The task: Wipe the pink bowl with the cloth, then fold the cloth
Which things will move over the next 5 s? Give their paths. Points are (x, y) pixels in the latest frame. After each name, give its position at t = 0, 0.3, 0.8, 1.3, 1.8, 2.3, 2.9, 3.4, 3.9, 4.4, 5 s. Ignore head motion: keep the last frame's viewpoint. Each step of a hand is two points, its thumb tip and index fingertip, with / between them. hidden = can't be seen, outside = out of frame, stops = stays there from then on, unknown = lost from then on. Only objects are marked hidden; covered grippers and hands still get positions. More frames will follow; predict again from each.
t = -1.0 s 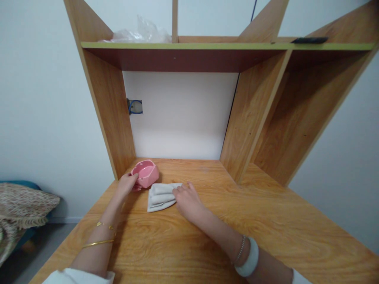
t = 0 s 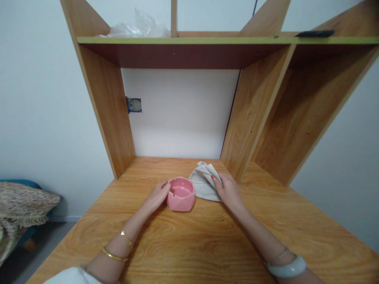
pink bowl: (180, 192) (183, 196) (183, 198) (182, 198) (176, 197) (183, 192) (187, 183) (186, 189) (181, 188) stops
light grey cloth: (205, 182) (201, 179) (229, 175) (227, 168) (211, 194) (214, 197) (216, 197) (222, 194) (213, 197) (219, 198) (215, 200)
right hand: (213, 177)/(211, 181) (208, 180)/(203, 178) (244, 163)/(242, 168) (236, 154)/(232, 156) (189, 186)/(186, 186) (194, 192)/(197, 175) (195, 187)/(201, 173) (200, 185)/(206, 166) (189, 198)/(197, 174) (197, 187)/(200, 171) (186, 199)/(193, 178)

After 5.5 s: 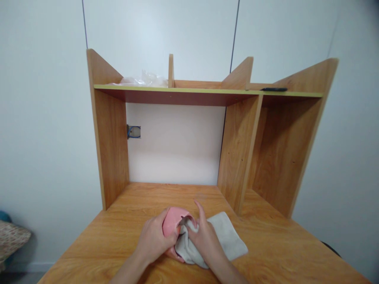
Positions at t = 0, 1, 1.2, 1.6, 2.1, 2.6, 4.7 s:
pink bowl: (176, 227) (177, 227) (176, 229) (179, 233) (179, 229) (183, 213) hidden
light grey cloth: (217, 238) (219, 240) (222, 237) (218, 235) (218, 235) (210, 240) (208, 243)
left hand: (176, 227)/(173, 209) (176, 227)/(171, 211) (175, 226)/(171, 211) (180, 232)/(176, 215) (180, 232)/(175, 206) (186, 232)/(179, 215) unknown
right hand: (191, 226)/(195, 204) (191, 226)/(196, 204) (191, 219)/(198, 198) (191, 225)/(196, 198) (195, 226)/(195, 204) (194, 217)/(198, 199) (196, 219)/(204, 199)

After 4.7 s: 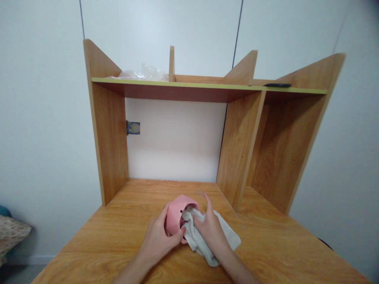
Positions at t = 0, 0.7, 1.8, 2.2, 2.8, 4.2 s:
pink bowl: hidden (177, 223) (183, 210) (179, 211) (174, 225) (180, 218)
light grey cloth: (207, 238) (213, 237) (205, 242) (205, 243) (208, 241) (207, 247)
right hand: (195, 215)/(203, 195) (192, 218)/(197, 195) (194, 212)/(198, 197) (190, 216)/(199, 197) (192, 219)/(194, 194) (194, 215)/(201, 195)

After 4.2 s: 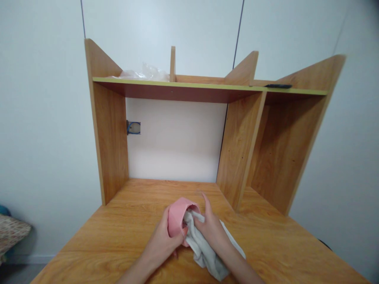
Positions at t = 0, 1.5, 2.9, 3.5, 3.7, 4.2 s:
pink bowl: (181, 218) (177, 218) (222, 208) (221, 205) stops
light grey cloth: (208, 247) (186, 265) (186, 265) (186, 266) (186, 265) (185, 237)
left hand: (187, 227)/(178, 207) (172, 211)/(173, 206) (177, 229)/(180, 225) (181, 237)/(176, 238) (175, 244)/(175, 242) (153, 213)/(152, 208)
right hand: (194, 216)/(202, 195) (188, 216)/(187, 208) (233, 204)/(229, 200) (204, 212)/(202, 215) (200, 252)/(202, 247) (207, 222)/(205, 218)

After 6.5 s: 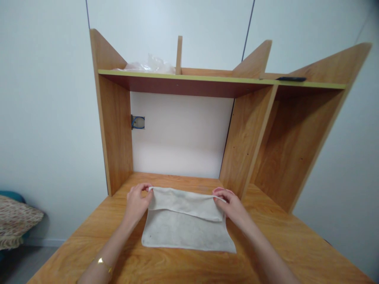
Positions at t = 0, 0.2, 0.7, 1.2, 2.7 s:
light grey cloth: (187, 220) (187, 222) (188, 232) (188, 233) (196, 238)
left hand: (151, 190)/(152, 189) (151, 193)/(153, 194) (158, 212)/(156, 224) (154, 212)/(157, 212) (164, 219)/(170, 215)
right hand: (215, 198)/(213, 200) (216, 203)/(213, 203) (218, 225)/(217, 228) (227, 225)/(225, 221) (207, 224)/(203, 215)

